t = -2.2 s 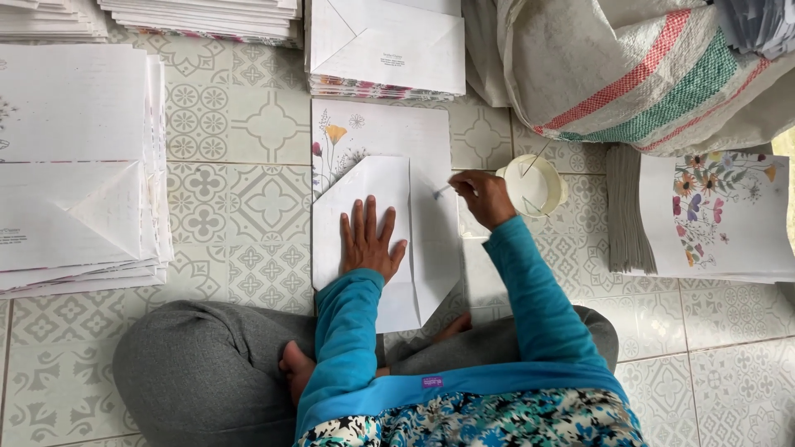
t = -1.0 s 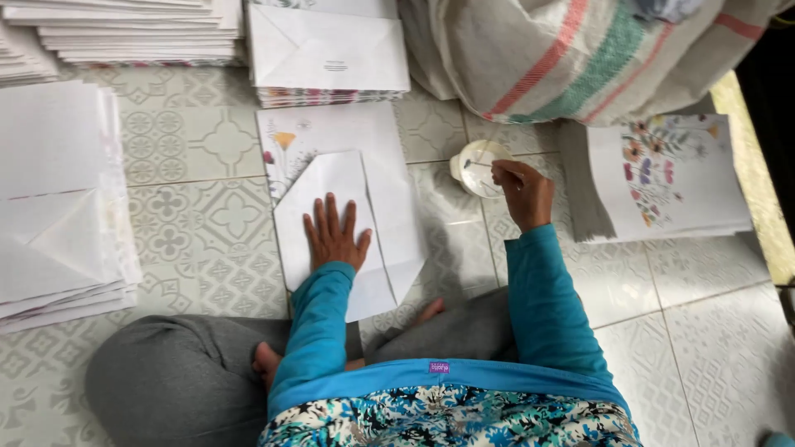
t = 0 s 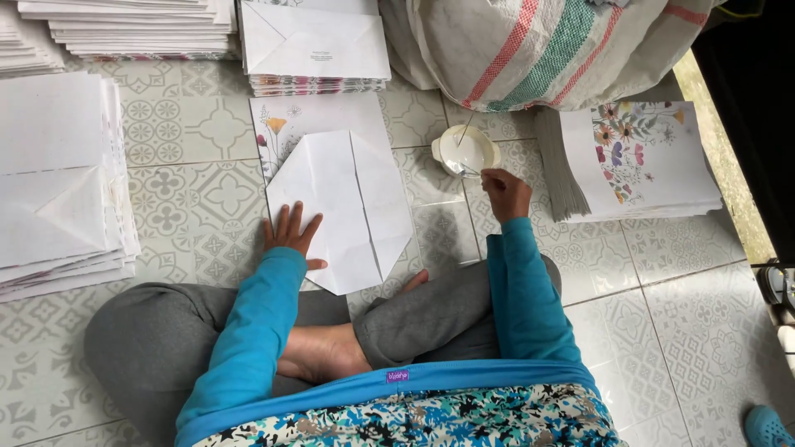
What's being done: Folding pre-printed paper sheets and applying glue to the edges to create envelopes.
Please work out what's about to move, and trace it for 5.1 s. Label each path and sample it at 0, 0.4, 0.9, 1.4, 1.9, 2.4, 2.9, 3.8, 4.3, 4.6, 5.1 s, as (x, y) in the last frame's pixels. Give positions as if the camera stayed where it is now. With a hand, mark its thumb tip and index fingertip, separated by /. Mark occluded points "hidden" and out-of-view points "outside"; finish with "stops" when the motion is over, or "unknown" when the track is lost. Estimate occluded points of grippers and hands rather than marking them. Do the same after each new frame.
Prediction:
thin glue brush: (478, 174) (461, 207) (418, 230) (409, 239) (403, 253) (396, 259) (368, 275) (339, 277) (366, 271) (351, 276) (320, 262)
left hand: (324, 262)/(318, 215) (327, 259)/(319, 213) (327, 261)/(320, 214) (327, 261)/(320, 214) (327, 263)/(320, 216) (328, 262)/(320, 214) (327, 263)/(320, 214) (326, 264)/(318, 216) (327, 263)/(320, 215) (323, 256)/(320, 216) (308, 257)/(315, 220)
right hand: (486, 177)/(483, 172) (454, 203)/(451, 200) (425, 229)/(421, 225) (417, 237)/(412, 231) (409, 252)/(404, 245) (404, 257)/(396, 252) (376, 273)/(367, 270) (334, 278)/(331, 279) (362, 271)/(357, 271) (353, 275)/(349, 274) (326, 258)/(332, 259)

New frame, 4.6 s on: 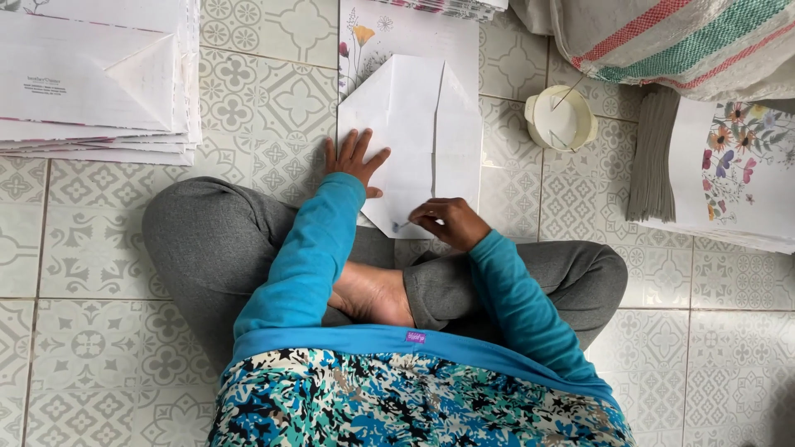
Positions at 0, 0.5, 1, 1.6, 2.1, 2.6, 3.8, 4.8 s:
thin glue brush: (415, 220) (387, 197) (396, 209) (388, 212) (381, 203) (395, 207) (400, 209) (578, 155)
left hand: (380, 192)/(387, 150) (364, 189)/(380, 152) (365, 188)/(383, 152) (360, 176)/(381, 156) (361, 176)/(382, 156) (360, 174)/(382, 153) (358, 173)/(382, 152) (373, 135)/(360, 88)
right hand: (417, 219)/(413, 218) (395, 195)/(399, 197) (404, 204)/(408, 209) (398, 210)/(392, 207) (389, 201)/(385, 198) (401, 203)/(404, 207) (414, 205)/(412, 207) (604, 156)/(631, 150)

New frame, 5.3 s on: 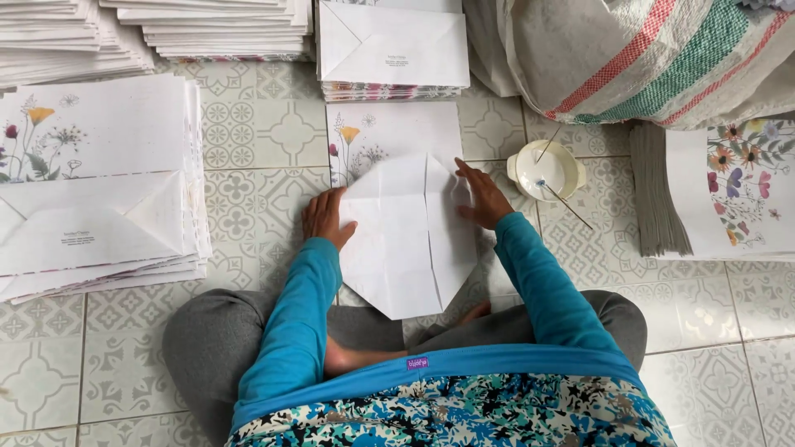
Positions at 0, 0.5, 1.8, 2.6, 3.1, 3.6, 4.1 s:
white floral paper bag: (401, 205) (400, 202) (390, 204) (392, 182) (385, 176) (389, 177) (399, 213)
left hand: (355, 223)/(344, 188) (354, 227)/(370, 211) (373, 234)/(389, 209) (373, 257)/(378, 224) (370, 260)/(372, 222) (369, 261)/(371, 223) (353, 228)/(317, 212)
right hand: (459, 209)/(456, 159) (443, 211)/(434, 198) (455, 321)/(450, 309) (380, 260)/(384, 226) (410, 221)/(407, 195) (420, 218)/(422, 188) (449, 232)/(471, 216)

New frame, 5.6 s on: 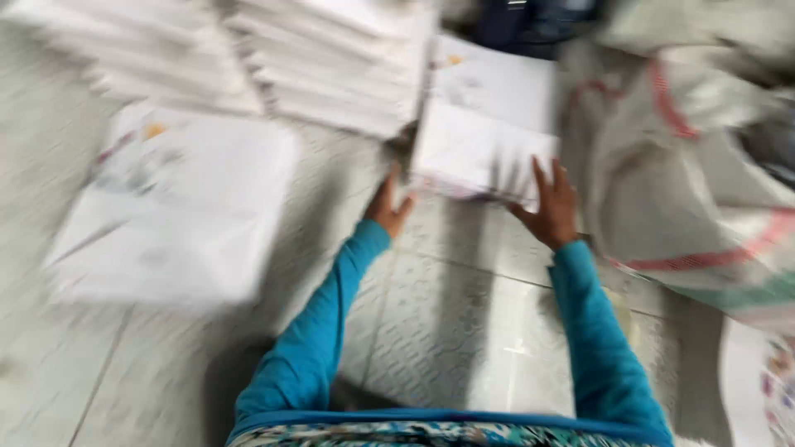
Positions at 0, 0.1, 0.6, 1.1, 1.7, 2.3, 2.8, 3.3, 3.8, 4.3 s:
white floral paper bag: (171, 199) (171, 199) (203, 218) (209, 220) (459, 306) (454, 305) (447, 310) (446, 297) (449, 299) (452, 303)
left hand: (413, 197)/(398, 166) (399, 237)/(384, 200) (148, 304)/(128, 302) (177, 287)/(159, 290) (387, 346)/(386, 327) (416, 379)/(437, 330) (405, 400)/(447, 335) (447, 376)/(441, 322) stops
right hand: (509, 204)/(534, 156) (489, 225)/(506, 181) (241, 268)/(271, 243) (224, 268)/(227, 256) (498, 366)/(536, 338) (479, 371)/(510, 324) (546, 359)/(547, 349) (632, 376)/(627, 368) (624, 370)/(621, 362) (604, 388)/(604, 379)

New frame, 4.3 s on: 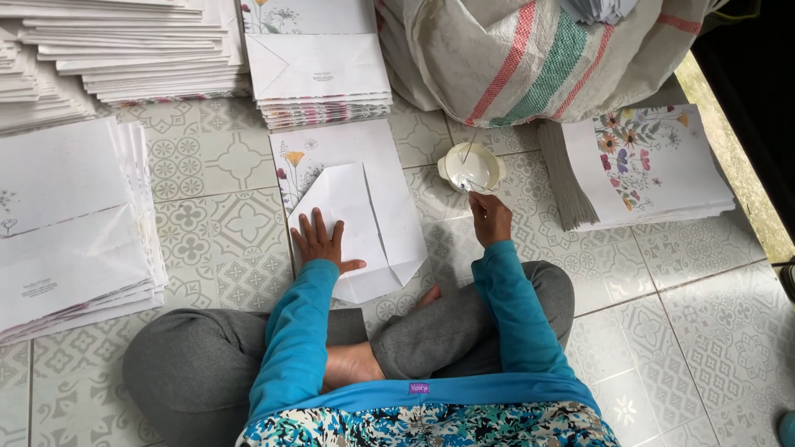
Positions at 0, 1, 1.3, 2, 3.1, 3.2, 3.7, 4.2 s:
thin glue brush: (476, 192) (392, 188) (327, 189) (307, 202) (317, 181) (325, 172) (304, 201) (330, 167)
left hand: (364, 263)/(339, 223) (364, 263)/(339, 225) (361, 261)/(339, 221) (341, 237)/(331, 212) (352, 239)/(333, 211) (358, 252)/(336, 212) (345, 240)/(335, 214) (361, 254)/(337, 218)
right hand: (472, 199)/(471, 192) (395, 194)/(394, 184) (329, 193)/(325, 186) (308, 200)/(306, 197) (322, 182)/(315, 177) (328, 175)/(322, 170) (301, 203)/(296, 200) (336, 171)/(326, 165)

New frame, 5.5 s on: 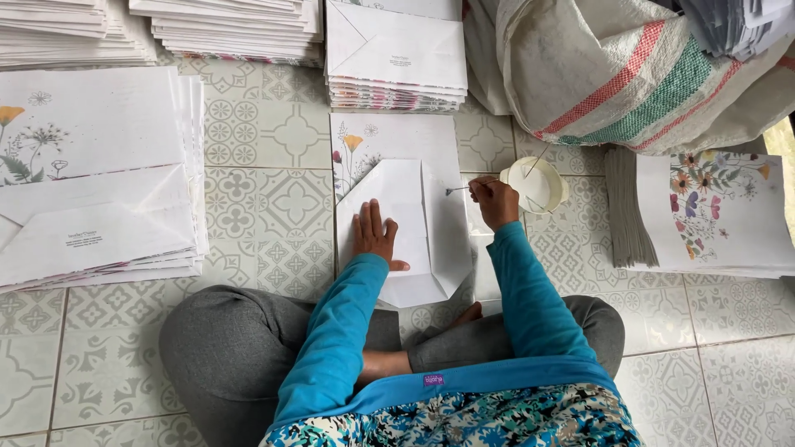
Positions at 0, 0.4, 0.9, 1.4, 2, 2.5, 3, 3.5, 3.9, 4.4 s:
thin glue brush: (466, 187) (439, 161) (464, 189) (454, 175) (528, 186) (550, 193) (540, 207) (475, 267) (469, 272) (482, 255)
left hand: (407, 266)/(388, 221) (407, 267)/(386, 222) (408, 267)/(388, 223) (408, 267)/(387, 221) (406, 263)/(386, 217) (401, 267)/(386, 218) (386, 276)/(384, 215) stops
right hand: (474, 185)/(470, 187) (444, 158)/(439, 158) (471, 188)/(467, 187) (458, 173)/(454, 172) (524, 185)/(521, 184) (558, 195)/(554, 193) (544, 213)/(541, 211) (480, 262)/(481, 265) (471, 270)/(474, 273) (487, 255)/(487, 256)

